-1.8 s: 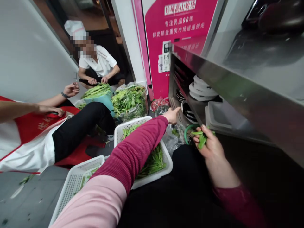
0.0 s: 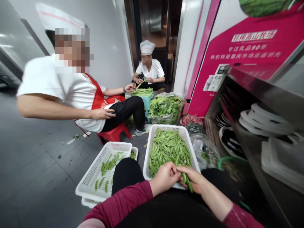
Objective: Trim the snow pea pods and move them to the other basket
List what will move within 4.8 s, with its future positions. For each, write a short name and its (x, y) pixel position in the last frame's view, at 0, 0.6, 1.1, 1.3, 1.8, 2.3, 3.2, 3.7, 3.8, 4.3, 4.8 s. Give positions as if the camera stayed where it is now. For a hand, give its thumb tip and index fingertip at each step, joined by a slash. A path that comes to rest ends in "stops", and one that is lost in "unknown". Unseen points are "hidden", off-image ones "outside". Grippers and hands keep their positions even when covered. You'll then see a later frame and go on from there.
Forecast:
handful of green snow pea pods: (186, 179) (183, 172) (183, 178) (185, 180) (194, 181) (186, 170) (186, 164) (188, 165) (188, 165) (187, 169) (190, 172)
left hand: (179, 172)/(175, 173) (176, 173)/(175, 171) (174, 182)/(175, 183) (169, 172)/(171, 175) (159, 155)/(164, 151) (173, 169)/(173, 170) (168, 171)/(173, 171) (182, 170)/(180, 171) (182, 172)/(181, 172) (177, 165)/(177, 167) (182, 173)/(180, 170)
right hand: (175, 166)/(178, 170) (177, 162)/(180, 168) (173, 168)/(177, 171) (176, 171)/(179, 174) (183, 170)/(185, 174) (184, 175)/(183, 173) (183, 162)/(184, 159) (183, 158)/(186, 160) (183, 157)/(186, 160) (182, 161)/(183, 162) (184, 169)/(185, 170)

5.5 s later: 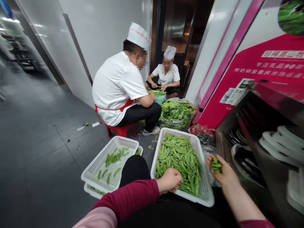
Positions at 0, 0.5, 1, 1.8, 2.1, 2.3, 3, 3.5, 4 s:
handful of green snow pea pods: (216, 165) (132, 147) hidden hidden hidden hidden hidden hidden hidden
handful of green snow pea pods: hidden hidden hidden hidden (193, 178) (191, 179) (193, 174) (194, 177) (198, 186)
left hand: (182, 179)/(183, 181) (179, 185)/(186, 184) (176, 174)/(179, 173) (178, 177)/(179, 178) (184, 177)/(180, 183) (187, 181)/(187, 186) (191, 175)/(190, 177) (193, 171)/(191, 176) (192, 182)/(189, 186)
right hand: (212, 157)/(213, 157) (131, 139)/(134, 139) (203, 185)/(203, 187) (192, 184)/(193, 188) (196, 179)/(193, 179) (192, 179)/(191, 180) (193, 175)/(196, 176) (192, 178)/(195, 178) (193, 187)/(198, 185)

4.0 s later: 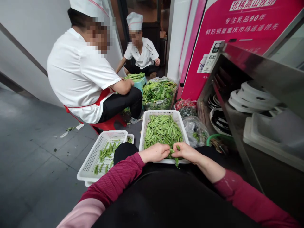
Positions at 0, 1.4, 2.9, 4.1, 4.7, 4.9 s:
handful of green snow pea pods: (175, 154) (174, 147) (172, 147) (172, 152) (177, 136) (167, 144)
left hand: (169, 152)/(168, 156) (169, 149)/(168, 154) (166, 147)/(168, 152) (168, 155)/(167, 160) (154, 142)/(152, 148) (160, 146)/(157, 153)
right hand: (172, 155)/(176, 153) (174, 144)/(174, 137) (172, 146)/(172, 148) (175, 152)/(174, 154) (174, 135)/(174, 136) (165, 144)/(166, 142)

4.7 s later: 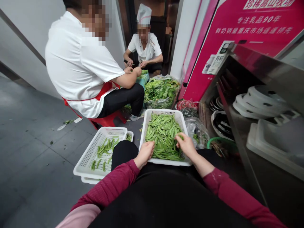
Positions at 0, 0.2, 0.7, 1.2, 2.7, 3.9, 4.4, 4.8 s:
handful of green snow pea pods: (180, 137) (167, 145) (176, 148) (176, 152) (175, 146) (176, 150) (192, 145) (186, 151)
left hand: (155, 142)/(153, 148) (162, 146)/(158, 154) (171, 151)/(172, 154) (158, 143)/(161, 148) (167, 151)/(165, 156) (170, 151)/(171, 155) (161, 147)/(164, 150) (169, 156)/(167, 159)
right hand: (176, 136)/(176, 137) (166, 144)/(167, 143) (175, 140)/(175, 144) (172, 149)/(172, 152) (173, 143)/(175, 143) (174, 150)/(170, 150) (185, 146)/(184, 143) (184, 149)/(179, 144)

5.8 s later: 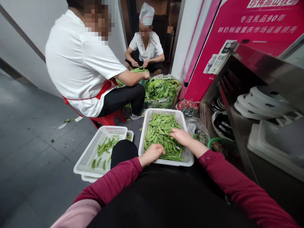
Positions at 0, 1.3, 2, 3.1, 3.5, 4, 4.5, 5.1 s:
handful of green snow pea pods: (174, 135) (182, 141) (176, 157) (182, 146) (178, 148) (182, 156) (179, 156) (178, 133)
left hand: (162, 150)/(165, 154) (164, 151)/(164, 154) (168, 160)/(165, 163) (170, 147)/(173, 148) (171, 149)/(172, 154) (161, 139)/(164, 142) (167, 162)/(165, 163) (165, 143)/(161, 150)
right hand: (173, 136)/(170, 137) (175, 142)/(176, 139) (179, 154)/(172, 152) (178, 140)/(180, 140) (174, 142)/(177, 143) (176, 155)/(175, 151) (174, 163)/(173, 161) (175, 130)/(177, 129)

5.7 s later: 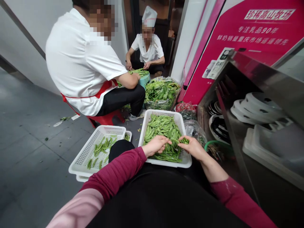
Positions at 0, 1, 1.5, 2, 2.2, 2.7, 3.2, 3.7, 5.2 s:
handful of green snow pea pods: (183, 141) (184, 145) (175, 158) (190, 144) (181, 136) (182, 136) (179, 146) (187, 148) (170, 147)
left hand: (170, 139)/(171, 144) (169, 143)/(171, 146) (169, 157)/(166, 160) (164, 152)/(163, 157) (166, 149)/(161, 155) (165, 146)/(164, 149) (169, 146)/(170, 150) (172, 151)/(174, 155) (164, 150)/(164, 153)
right hand: (178, 144)/(179, 142) (179, 142)/(181, 140) (178, 157)/(174, 157) (186, 136)/(186, 140) (177, 136)/(180, 135) (176, 136)/(177, 135) (174, 146)/(174, 144) (182, 144)/(182, 142) (169, 149)/(168, 146)

